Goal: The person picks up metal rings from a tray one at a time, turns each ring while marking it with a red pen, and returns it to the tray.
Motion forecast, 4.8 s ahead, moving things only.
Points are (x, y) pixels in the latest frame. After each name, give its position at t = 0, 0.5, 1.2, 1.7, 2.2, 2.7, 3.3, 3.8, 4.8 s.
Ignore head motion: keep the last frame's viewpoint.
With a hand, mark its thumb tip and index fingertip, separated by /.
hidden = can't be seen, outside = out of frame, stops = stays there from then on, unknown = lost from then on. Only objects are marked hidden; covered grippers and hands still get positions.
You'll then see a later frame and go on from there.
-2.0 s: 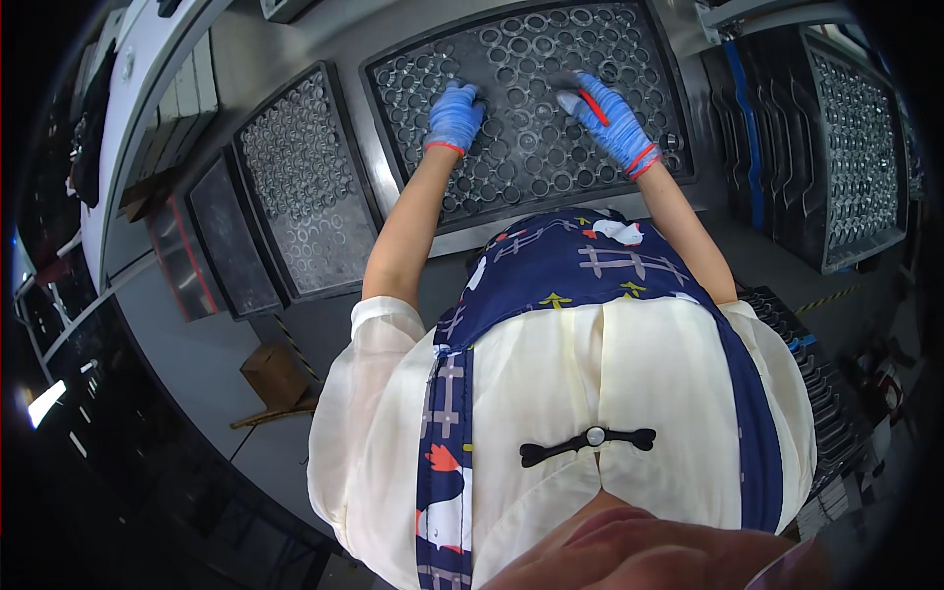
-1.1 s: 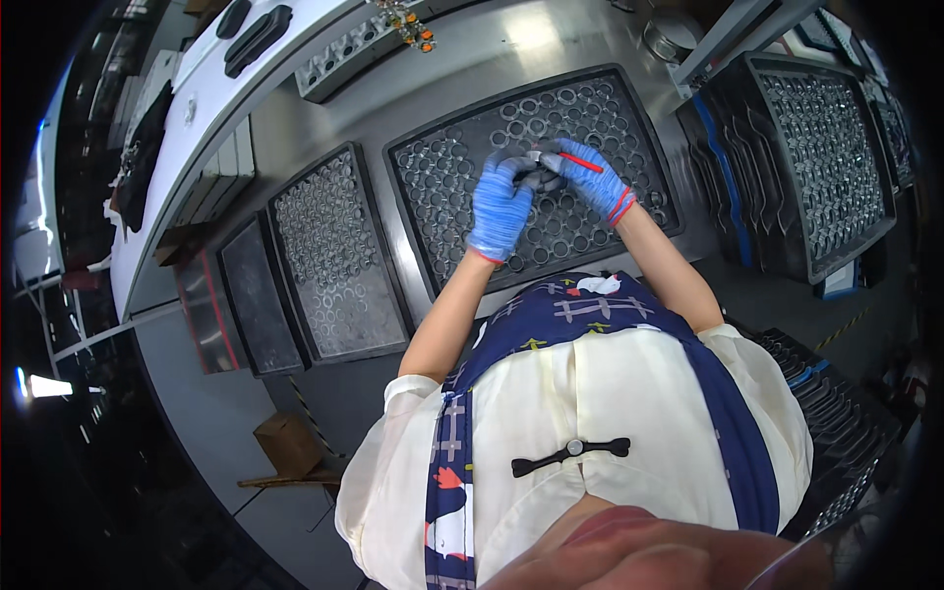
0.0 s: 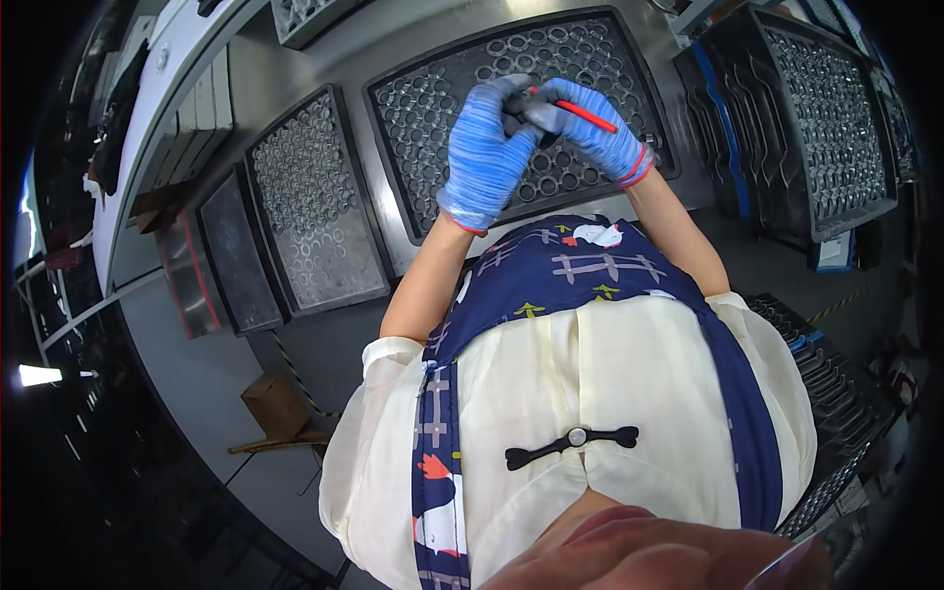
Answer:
red pen: (574, 109) (569, 98) (569, 106) (575, 101) (572, 97) (547, 91) (564, 89) (571, 92) (585, 112)
silver metal ring: (528, 106) (522, 99) (523, 102) (525, 101) (519, 92) (492, 75) hidden hidden hidden
silver metal ring: hidden hidden hidden hidden hidden hidden hidden (486, 72) (535, 109)
left hand: (538, 126)/(521, 85) (531, 114)/(510, 73) (524, 115)/(513, 86) (528, 118)/(518, 93) (520, 104)/(506, 84) (487, 79)/(485, 68) (469, 105)/(462, 91) (481, 73)/(471, 62) (537, 122)/(526, 96)
right hand: (544, 106)/(526, 103) (539, 94)/(519, 94) (543, 103)/(523, 94) (545, 102)/(526, 95) (542, 97)/(524, 87) (522, 92)/(515, 72) (539, 89)/(536, 77) (540, 86)/(535, 78) (551, 111)/(537, 102)

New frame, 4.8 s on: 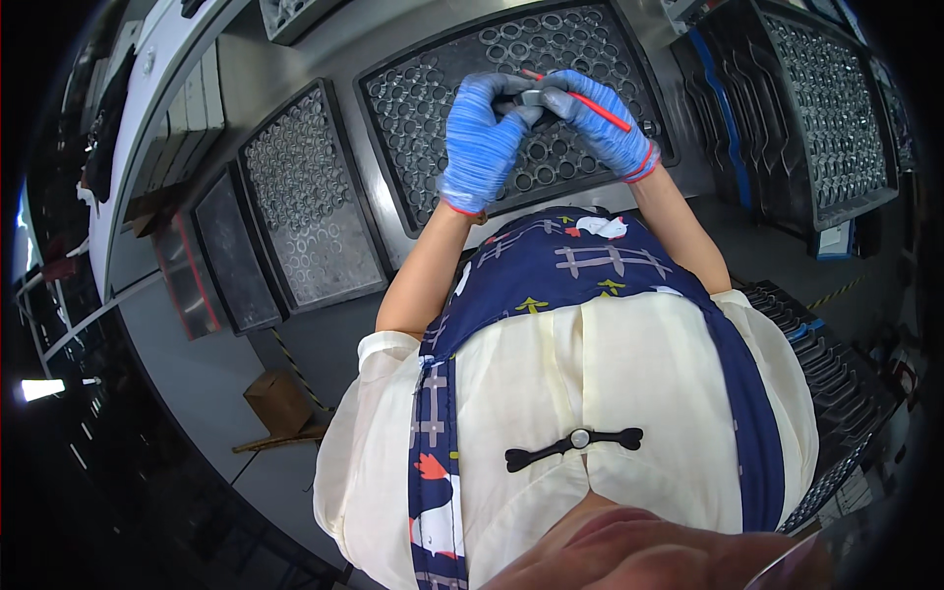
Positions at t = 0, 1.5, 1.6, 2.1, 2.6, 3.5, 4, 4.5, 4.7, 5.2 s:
red pen: (583, 100) (577, 90) (575, 88) (578, 71) (596, 69) (570, 103) (593, 106) (584, 104) (586, 96) (582, 92)
silver metal ring: (531, 97) (525, 86) (523, 82) (461, 59) hidden hidden hidden hidden hidden hidden
left hand: (533, 111)/(521, 85) (528, 101)/(513, 76) (525, 94)/(513, 74) (469, 58)/(462, 52) (463, 76)/(454, 64) (535, 115)/(528, 90) (545, 119)/(533, 89) (539, 116)/(526, 84) (540, 111)/(527, 84) (537, 104)/(519, 79)
right hand: (547, 100)/(532, 90) (546, 90)/(530, 80) (545, 89)/(529, 80) (551, 62)/(538, 59) (562, 54)/(554, 58) (541, 105)/(530, 97) (564, 104)/(547, 97) (557, 102)/(542, 92) (558, 97)/(541, 86) (557, 92)/(539, 82)

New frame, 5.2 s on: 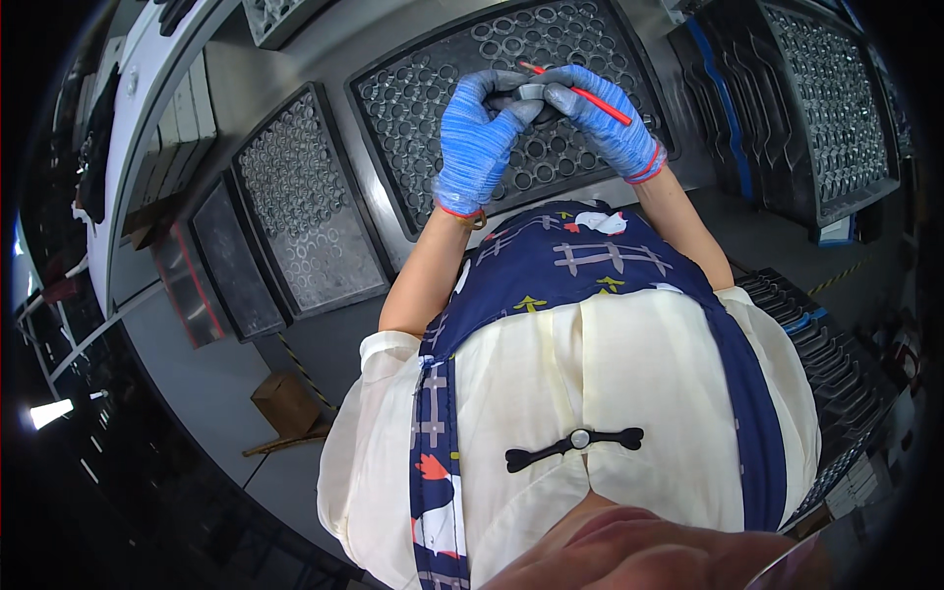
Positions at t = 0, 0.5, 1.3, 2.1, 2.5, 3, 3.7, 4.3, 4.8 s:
red pen: (581, 93) (582, 92) (582, 98) (582, 95) (583, 90) (596, 94) (579, 108) (590, 116) (594, 115)
silver metal ring: (531, 91) (529, 92) (530, 97) (454, 66) hidden hidden hidden hidden hidden
silver metal ring: hidden hidden hidden hidden hidden (491, 93) (537, 107) (546, 115) (546, 114)
left hand: (534, 107)/(515, 81) (531, 104)/(513, 79) (531, 112)/(514, 81) (464, 69)/(455, 64) (438, 58)/(430, 48) (498, 101)/(486, 84) (536, 122)/(528, 101) (545, 127)/(535, 102) (547, 129)/(532, 100)
right hand: (555, 94)/(535, 84) (552, 94)/(533, 82) (553, 99)/(537, 87) (560, 97)/(553, 77) (561, 91)/(561, 69) (563, 85)/(564, 72) (549, 110)/(540, 100) (566, 120)/(546, 105) (568, 120)/(549, 107)

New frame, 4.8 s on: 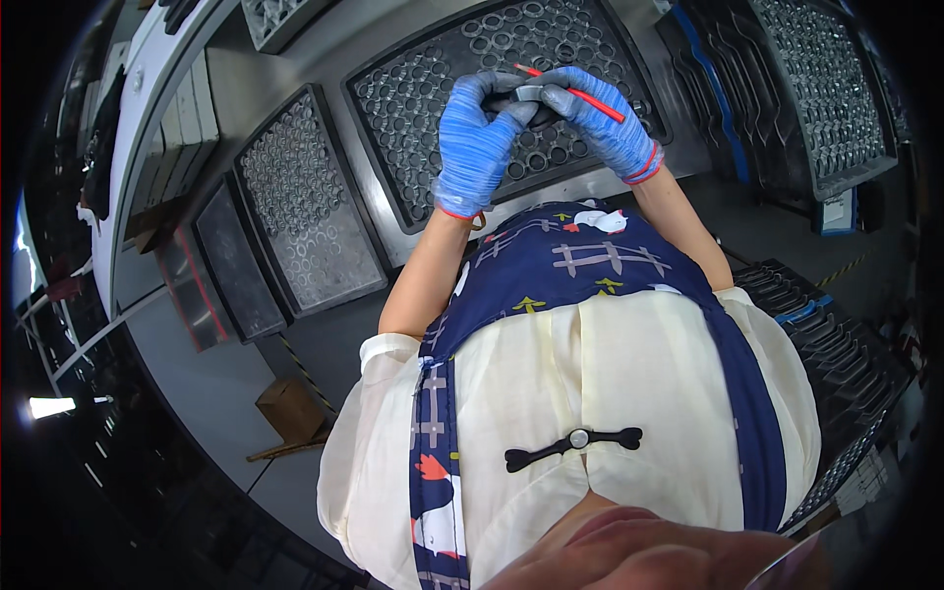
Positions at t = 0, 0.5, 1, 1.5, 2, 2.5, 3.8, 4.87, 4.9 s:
red pen: (575, 91) (571, 90) (571, 91) (572, 86) (570, 84) (573, 79) (589, 84) (558, 85) (557, 84)
silver metal ring: (528, 93) (526, 93) (525, 95) (524, 87) (520, 85) (520, 80) (430, 34) hidden hidden
left hand: (530, 108)/(515, 81) (534, 110)/(511, 78) (533, 115)/(495, 64) (532, 108)/(512, 75) (523, 98)/(506, 73) (520, 93)/(503, 67) (441, 41)/(436, 33) (484, 87)/(480, 77) (483, 85)/(479, 74)
right hand: (550, 96)/(532, 87) (554, 89)/(530, 85) (550, 93)/(529, 87) (550, 88)/(529, 84) (546, 88)/(526, 79) (546, 85)/(529, 76) (568, 85)/(565, 70) (527, 81)/(526, 74) (526, 79)/(526, 73)

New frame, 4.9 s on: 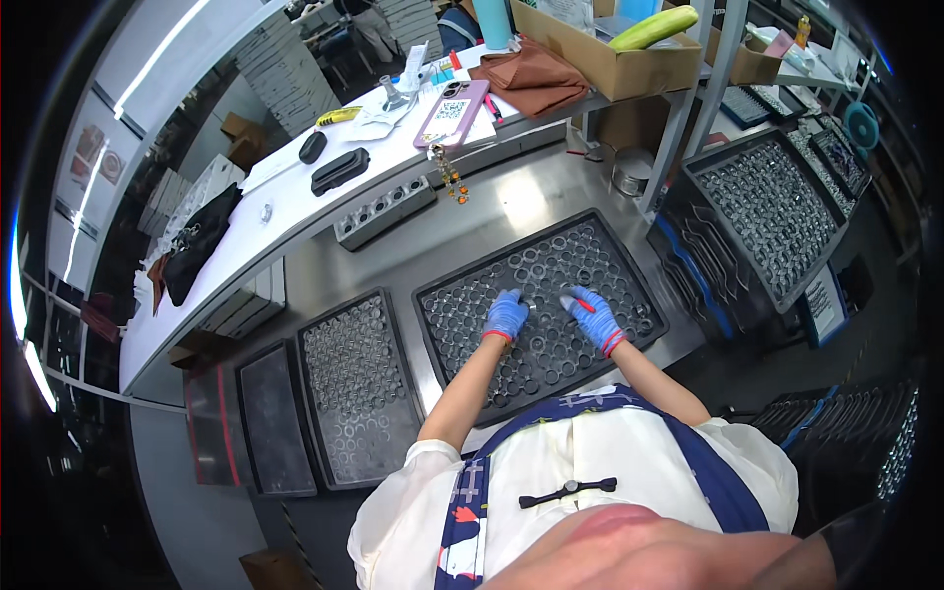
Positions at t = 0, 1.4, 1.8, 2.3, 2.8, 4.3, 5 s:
red pen: (581, 302) (568, 306) (585, 299) (597, 280) (593, 288) (590, 291) (584, 291)
silver metal ring: hidden (541, 307) (559, 302) (567, 288) (565, 296) (561, 299) (553, 295)
left hand: (525, 308)/(521, 299) (545, 319)/(541, 303) (563, 313)/(560, 297) (567, 299)/(557, 282) (569, 309)/(557, 290) (563, 309)/(551, 292) (556, 302)/(545, 289)
right hand: (560, 301)/(559, 296) (548, 310)/(543, 311) (567, 303)/(561, 305) (583, 281)/(566, 284) (579, 292)/(565, 293) (576, 296)/(562, 293) (569, 294)/(557, 293)

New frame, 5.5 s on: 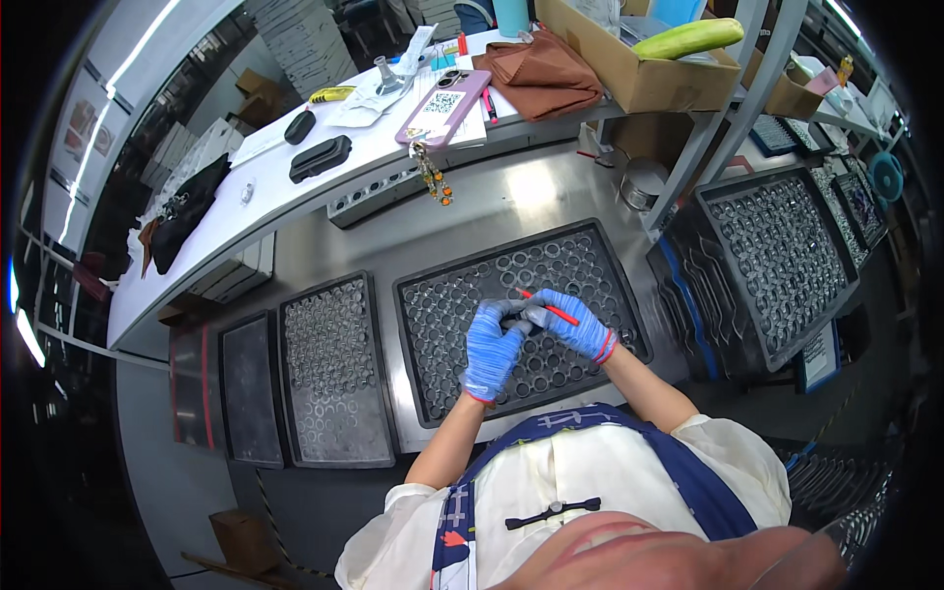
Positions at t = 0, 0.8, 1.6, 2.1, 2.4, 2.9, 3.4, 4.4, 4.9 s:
red pen: (553, 308) (561, 302) (568, 318) (571, 325) (580, 313) (568, 329) (566, 320) (572, 321) (570, 328)
silver metal ring: (527, 311) (533, 305) (491, 309) hidden hidden hidden hidden hidden hidden
silver metal ring: hidden hidden hidden hidden hidden (514, 349) (539, 320) (542, 325) (541, 332)
left hand: (526, 323)/(521, 306) (531, 315)/(524, 297) (492, 306)/(485, 304) (487, 279)/(482, 271) (505, 329)/(499, 320) (510, 346)/(505, 338) (537, 329)/(531, 312) (543, 337)/(535, 318) (544, 344)/(532, 322)
right hand: (530, 315)/(525, 311) (544, 308)/(533, 304) (550, 324)/(549, 310) (553, 325)/(553, 316) (574, 305)/(564, 309) (546, 326)/(542, 321) (546, 323)/(536, 318) (557, 327)/(543, 319) (557, 331)/(543, 325)

